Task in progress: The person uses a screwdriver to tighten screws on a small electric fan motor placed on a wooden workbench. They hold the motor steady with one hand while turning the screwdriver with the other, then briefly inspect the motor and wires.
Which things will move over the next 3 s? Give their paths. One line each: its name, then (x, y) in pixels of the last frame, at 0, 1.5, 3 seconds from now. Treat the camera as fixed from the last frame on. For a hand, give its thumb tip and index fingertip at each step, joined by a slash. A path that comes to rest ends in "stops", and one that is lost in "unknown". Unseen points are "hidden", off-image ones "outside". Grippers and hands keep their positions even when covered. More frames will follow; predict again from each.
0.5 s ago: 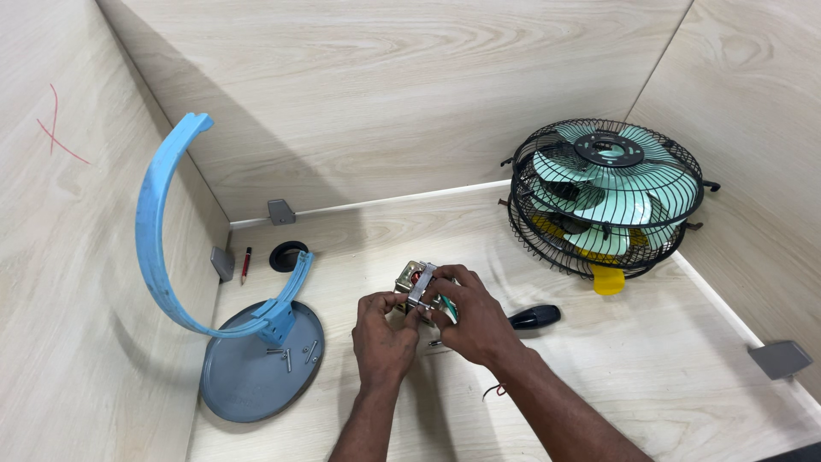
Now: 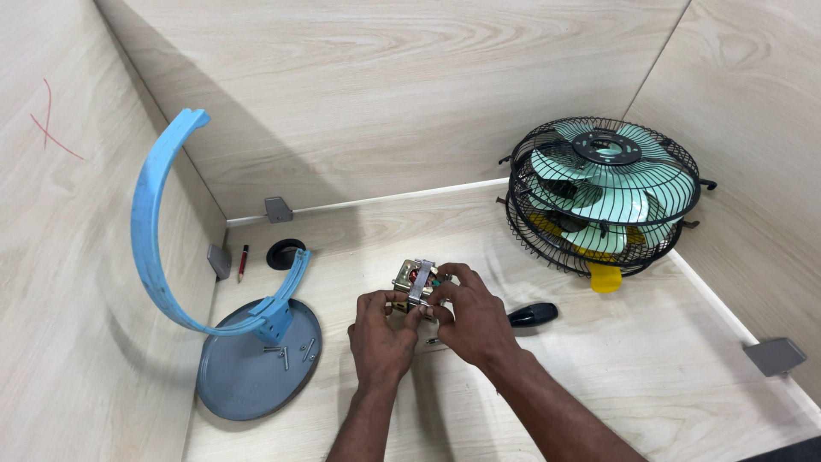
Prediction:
left hand: (422, 312)/(402, 300) (457, 362)/(456, 353) (307, 354)/(301, 347)
right hand: (439, 315)/(437, 307) (452, 304)/(444, 306) (388, 327)/(384, 322)

